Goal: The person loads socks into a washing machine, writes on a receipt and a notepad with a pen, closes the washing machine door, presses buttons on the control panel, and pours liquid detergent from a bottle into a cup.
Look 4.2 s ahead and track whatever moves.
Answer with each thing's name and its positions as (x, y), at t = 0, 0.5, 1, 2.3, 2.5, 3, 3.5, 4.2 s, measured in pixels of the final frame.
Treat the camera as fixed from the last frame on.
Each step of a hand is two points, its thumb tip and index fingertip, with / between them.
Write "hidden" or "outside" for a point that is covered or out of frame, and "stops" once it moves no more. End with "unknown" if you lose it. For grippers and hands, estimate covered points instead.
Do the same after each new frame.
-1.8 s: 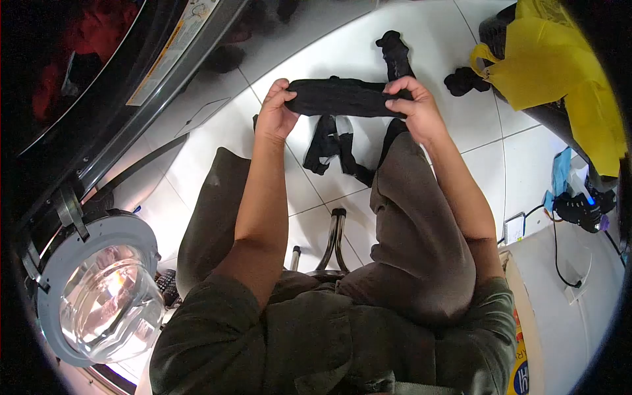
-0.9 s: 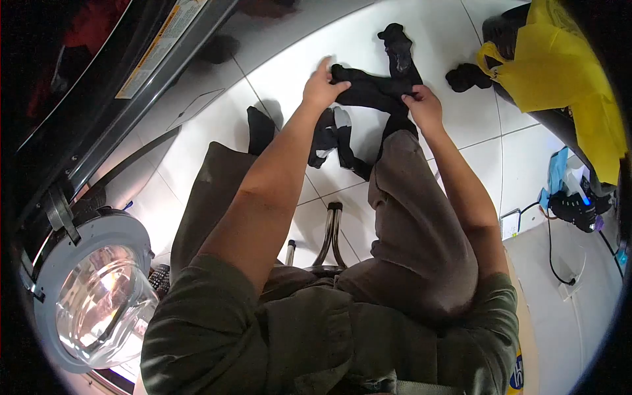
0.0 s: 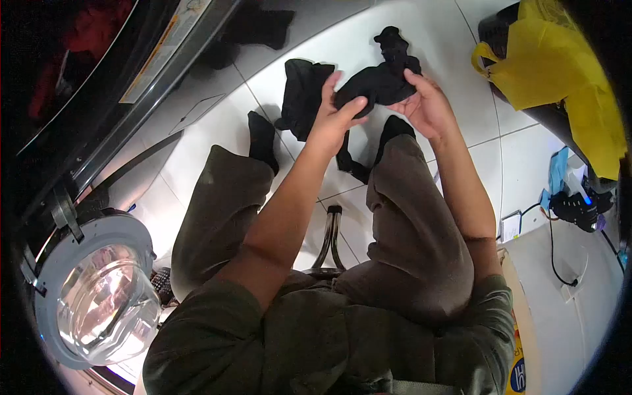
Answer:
pair of long black socks: (303, 96) (303, 96) (303, 96) (303, 96) (303, 96) (331, 111) hidden hidden
plain black sock: (375, 85) (367, 84) (373, 88) (373, 88) (373, 88) (373, 88) (373, 88) (337, 40)
black sock with faint markings: (394, 49) (394, 49) (396, 64) (418, 70) (418, 70) (418, 70) (418, 70) (394, 33)
black and grey socks: (345, 156) (345, 156) (338, 141) (339, 151) (335, 140) (340, 128) hidden hidden
purple pen: (436, 177) (436, 177) (436, 177) (436, 177) (436, 177) (438, 175) (442, 172) outside
left hand: (359, 98)/(343, 80) (325, 98)/(325, 97) (332, 134)/(325, 127) (347, 151)/(347, 140) (327, 142)/(327, 126) (311, 132)/(312, 117) (73, 83)/(58, 77) outside
right hand: (409, 71)/(396, 69) (411, 66)/(407, 69) (412, 84)/(419, 76) (365, 127)/(348, 129) (439, 144)/(443, 141) (426, 190)/(437, 187) (435, 182)/(436, 182) (434, 22)/(426, 21)

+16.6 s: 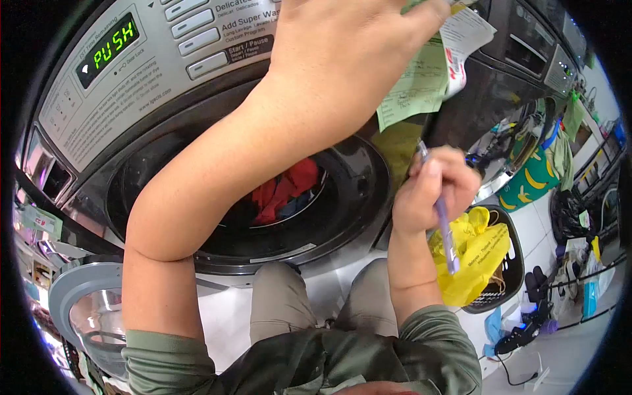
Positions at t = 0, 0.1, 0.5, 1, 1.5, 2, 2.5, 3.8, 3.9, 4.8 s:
purple pen: (439, 207) (434, 218) (452, 148) (442, 147) (439, 148) (445, 159) (368, 263) (437, 155) (435, 153) (430, 157)
right hand: (430, 157)/(444, 161) (413, 171)/(437, 172) (429, 90)/(436, 100) (424, 87)/(430, 101) (424, 86)/(431, 100) (433, 110)/(441, 118) (348, 248)/(352, 252) (418, 92)/(427, 102) (416, 90)/(426, 100) (413, 90)/(421, 100)

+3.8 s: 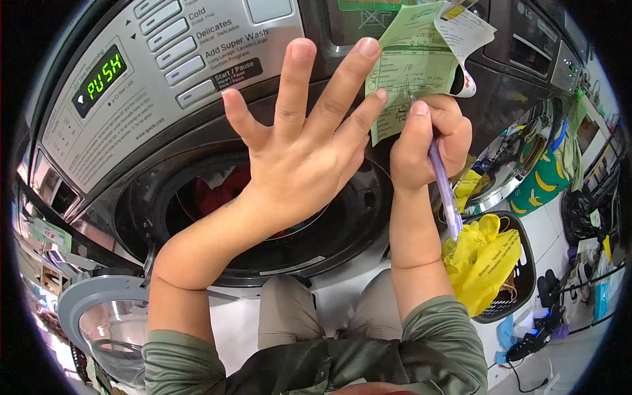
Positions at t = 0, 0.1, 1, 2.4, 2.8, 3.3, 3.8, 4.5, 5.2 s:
purple pen: (439, 173) (438, 171) (433, 175) (443, 315) (425, 374) hidden hidden (445, 336) (395, 340)
small spiral notepad: hidden hidden hidden (475, 384) (475, 384) (475, 384) (470, 387) (424, 336) (372, 319)
right hand: (418, 106)/(428, 116) (417, 104)/(427, 114) (413, 103)/(422, 115) (435, 297)/(436, 298) (424, 367)/(420, 369) outside/(441, 394) (458, 385)/(459, 387) (437, 338)/(438, 330) (382, 323)/(389, 324)

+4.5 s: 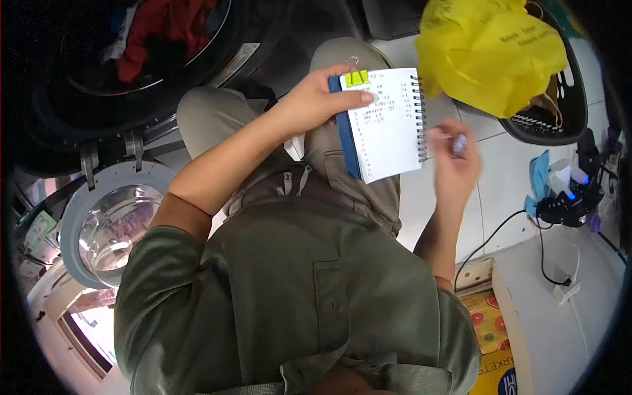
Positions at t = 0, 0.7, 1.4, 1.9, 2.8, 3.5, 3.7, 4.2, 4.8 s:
purple pen: (454, 142) (342, 137) (347, 151) (350, 149) (353, 143) (365, 140) (389, 159) (387, 139) (382, 142)
small spiral notepad: (381, 123) (246, 93) (246, 92) (246, 92) (246, 91) (236, 89) (200, 78) (232, 112) (208, 116)
left hand: (369, 105)/(365, 87) (313, 98)/(314, 70) stops
right hand: (438, 142)/(440, 128) (319, 106)/(330, 106) (325, 111)/(330, 118) (329, 109)/(332, 115) (331, 104)/(337, 113) (340, 103)/(344, 110) (356, 115)/(359, 119) (354, 104)/(361, 110) (346, 103)/(354, 110)

